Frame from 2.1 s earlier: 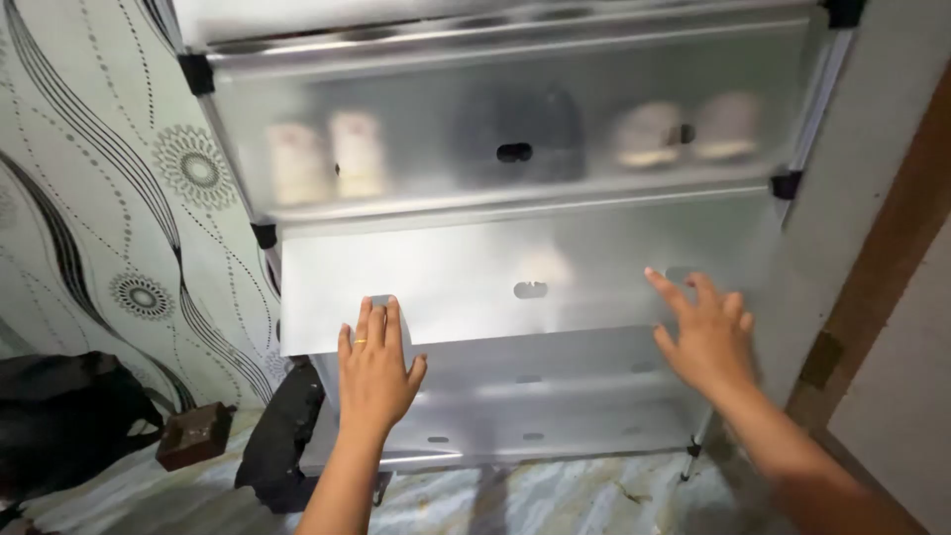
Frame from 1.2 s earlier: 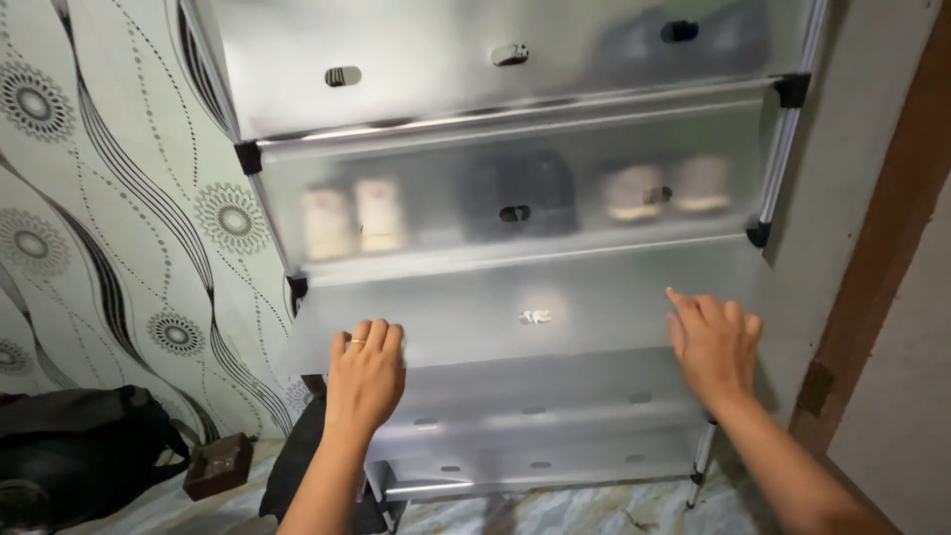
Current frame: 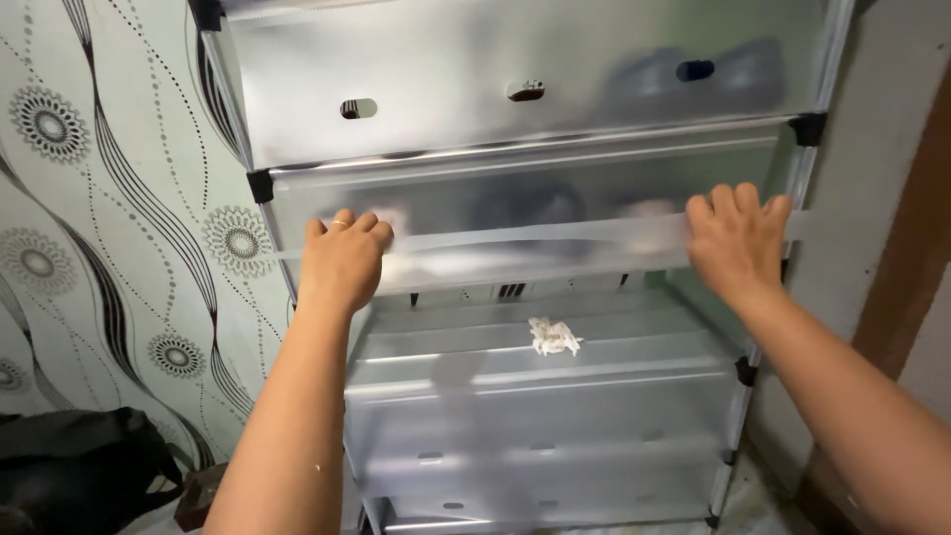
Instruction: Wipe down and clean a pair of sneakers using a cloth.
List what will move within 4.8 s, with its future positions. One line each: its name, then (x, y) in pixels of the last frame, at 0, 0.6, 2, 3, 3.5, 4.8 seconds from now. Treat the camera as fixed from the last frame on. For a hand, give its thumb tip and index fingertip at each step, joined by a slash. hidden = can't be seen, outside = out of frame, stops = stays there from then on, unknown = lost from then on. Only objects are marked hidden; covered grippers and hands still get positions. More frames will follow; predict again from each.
frosted plastic shoe rack door flap: (538, 250) (539, 247) (535, 227) (543, 269) (539, 323) (539, 323)
crumpled white cloth: (553, 337) (553, 337) (553, 337) (553, 337) (553, 337) (551, 376)
left hand: (365, 246)/(380, 245) (379, 249)/(379, 241) (477, 331)/(501, 278) (474, 351)/(496, 299) (508, 419)/(501, 369) (475, 444)/(475, 386)
right hand: (702, 218)/(705, 226) (697, 223)/(695, 185) (621, 319)/(598, 267) (618, 338)/(595, 290) (567, 407)/(558, 363) (566, 389)/(560, 378)

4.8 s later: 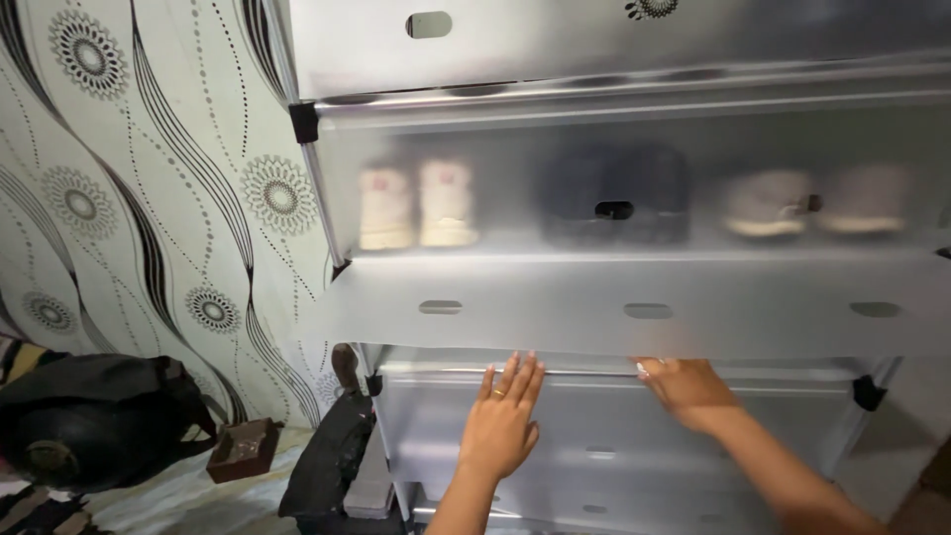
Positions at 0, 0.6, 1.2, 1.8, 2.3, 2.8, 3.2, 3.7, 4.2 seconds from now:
crumpled white cloth: (645, 367) (631, 400) outside outside outside (492, 527) (677, 478) (863, 485) outside
white and pink sneaker: hidden hidden outside outside outside outside outside (694, 491) (764, 515)
left hand: (535, 426)/(539, 363) (494, 473)/(495, 403) outside outside outside outside outside/(425, 533) (642, 499)/(636, 472) (701, 517)/(648, 492)
right hand: (642, 375)/(634, 360) (644, 430)/(610, 389) (427, 499)/(369, 472) outside (439, 525)/(368, 504) (519, 495)/(497, 432) (672, 401)/(633, 410) (790, 445)/(779, 432) (878, 469)/(881, 450)

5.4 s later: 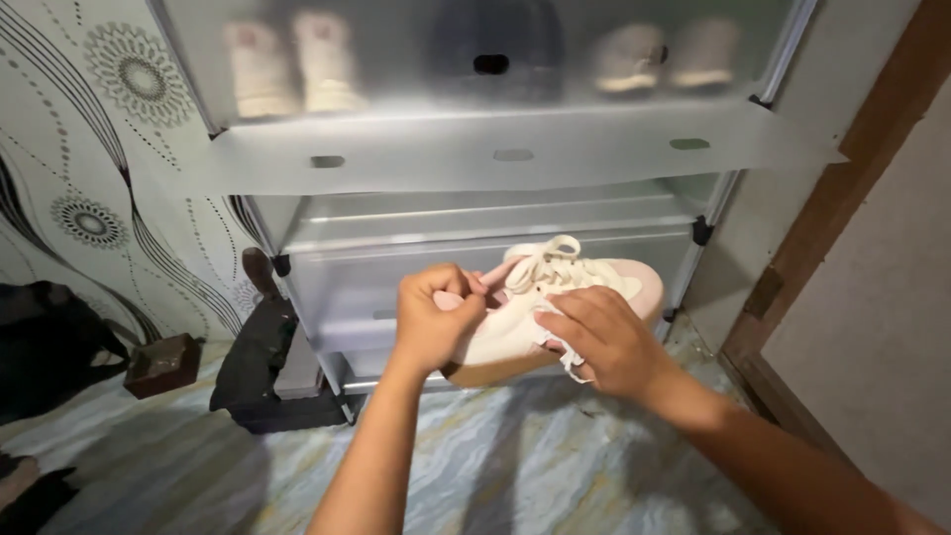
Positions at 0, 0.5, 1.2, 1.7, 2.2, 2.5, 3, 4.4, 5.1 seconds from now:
crumpled white cloth: (559, 339) (623, 286) (631, 266) (619, 279) (639, 267) (633, 258) (635, 260) (569, 294) (533, 335)
white and pink sneaker: (542, 309) (515, 298) (516, 299) (510, 293) (525, 308) (535, 313) (534, 320) (442, 305) (471, 330)
left hand: (479, 296)/(452, 307) (441, 284)/(416, 301) (433, 281)/(407, 300) (428, 281)/(402, 301) (423, 276)/(434, 286) (498, 316)/(490, 318) (479, 320)/(488, 318) (418, 308)/(404, 289) (464, 332)/(459, 302)
right hand: (563, 349)/(542, 315) (630, 298)/(613, 265) (643, 285)/(624, 248) (626, 286)/(615, 257) (622, 255)/(603, 249) (608, 266)/(616, 244) (610, 274)/(611, 237) (600, 324)/(562, 290) (545, 351)/(520, 323)

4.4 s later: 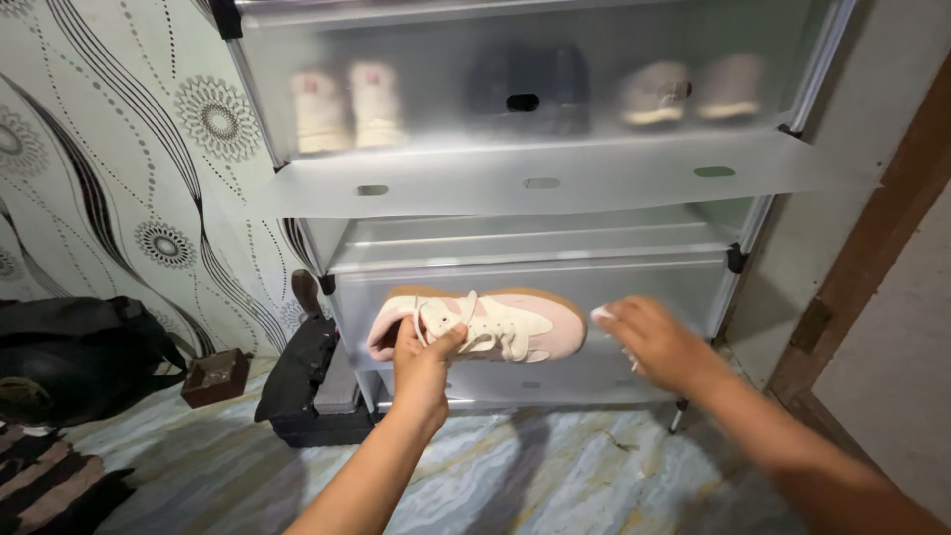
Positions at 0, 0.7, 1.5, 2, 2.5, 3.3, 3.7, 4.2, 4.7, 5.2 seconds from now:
crumpled white cloth: (605, 320) (570, 357) (546, 367) (561, 359) (576, 351) (610, 331) (546, 394) (611, 347) (596, 367) (586, 372)
white and pink sneaker: (483, 325) (511, 349) (485, 360) (480, 371) (470, 361) (522, 368) (563, 368) (548, 362) (555, 363) (546, 365)
left hand: (461, 327)/(448, 309) (504, 350)/(499, 322) (462, 333)/(452, 320) (453, 339)/(443, 336) (440, 336)/(432, 338) (481, 347)/(485, 353) (508, 355)/(522, 361) (508, 352)/(519, 352) (504, 354)/(516, 351) (470, 356)/(474, 356)
right hand: (636, 350)/(599, 315) (581, 373)/(557, 344) (571, 392)/(535, 357) (553, 401)/(520, 382) (605, 374)/(574, 353) (649, 357)/(605, 339) (574, 431)/(538, 405) (634, 373)/(598, 348) (604, 399)/(578, 383) (612, 406)/(572, 382)

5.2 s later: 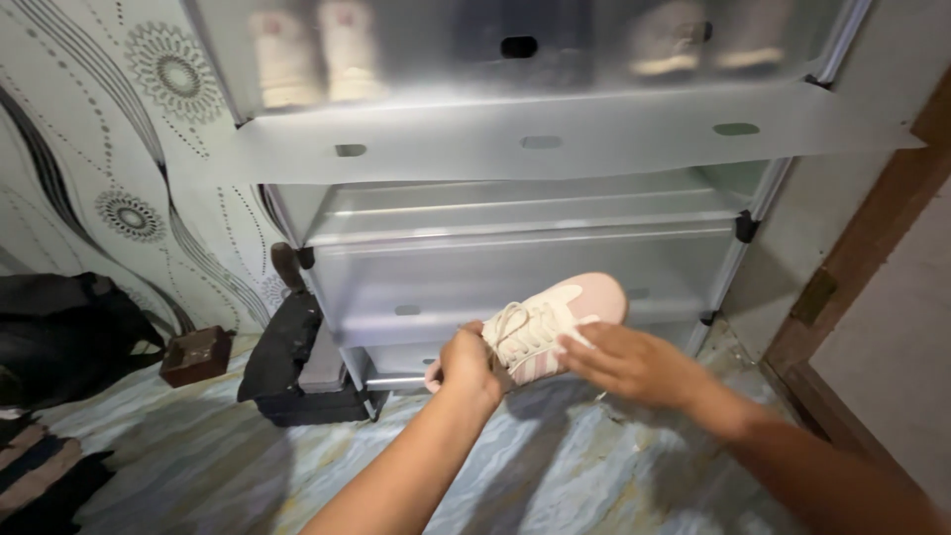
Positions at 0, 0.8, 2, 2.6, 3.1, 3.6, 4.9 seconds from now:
crumpled white cloth: (575, 339) (560, 330) (572, 301) (597, 290) (563, 329) (565, 322) (573, 320)
white and pink sneaker: (535, 331) (519, 329) (501, 308) (488, 328) (513, 336) (515, 344) (520, 353)
left hand: (456, 324)/(461, 324) (455, 319)/(442, 337) (481, 266)/(473, 259) (478, 276)/(477, 277) (537, 251)/(523, 257) (547, 260)/(537, 250) (553, 269)/(546, 254)
right hand: (601, 372)/(560, 349) (591, 372)/(558, 354) (589, 314)/(557, 278) (616, 304)/(598, 256) (584, 343)/(555, 309) (582, 342)/(558, 307) (585, 329)/(564, 295)

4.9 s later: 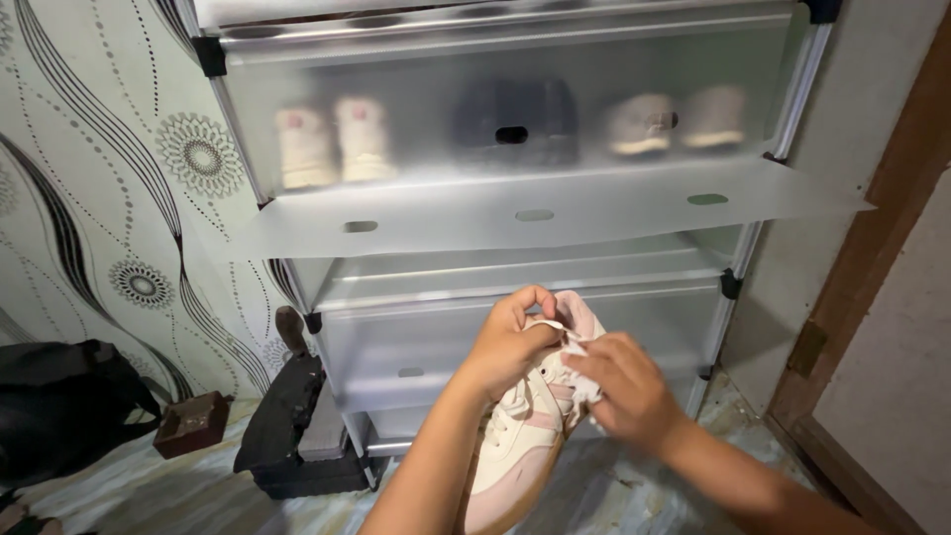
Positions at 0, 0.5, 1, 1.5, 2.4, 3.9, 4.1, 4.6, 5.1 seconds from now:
crumpled white cloth: (581, 379) (592, 375) (630, 306) (583, 374) (661, 391) (621, 369) (583, 387) (591, 386) (593, 382)
white and pink sneaker: (532, 413) (529, 416) (571, 401) (540, 410) (586, 387) (522, 393) (519, 386) (507, 391) (507, 396)
left hand: (559, 331)/(551, 316) (557, 327)/(549, 315) (548, 321)/(534, 314) (508, 342)/(494, 342) (568, 474)/(516, 392) (459, 456)/(429, 426) (459, 454)/(430, 427) (444, 457)/(412, 427) (447, 457)/(419, 422)
right hand: (593, 388)/(571, 355) (602, 382)/(580, 349) (622, 305)/(621, 287) (544, 389)/(571, 339) (633, 360)/(646, 345) (623, 386)/(623, 341) (587, 401)/(583, 353) (591, 403)/(590, 354) (592, 403)/(593, 356)

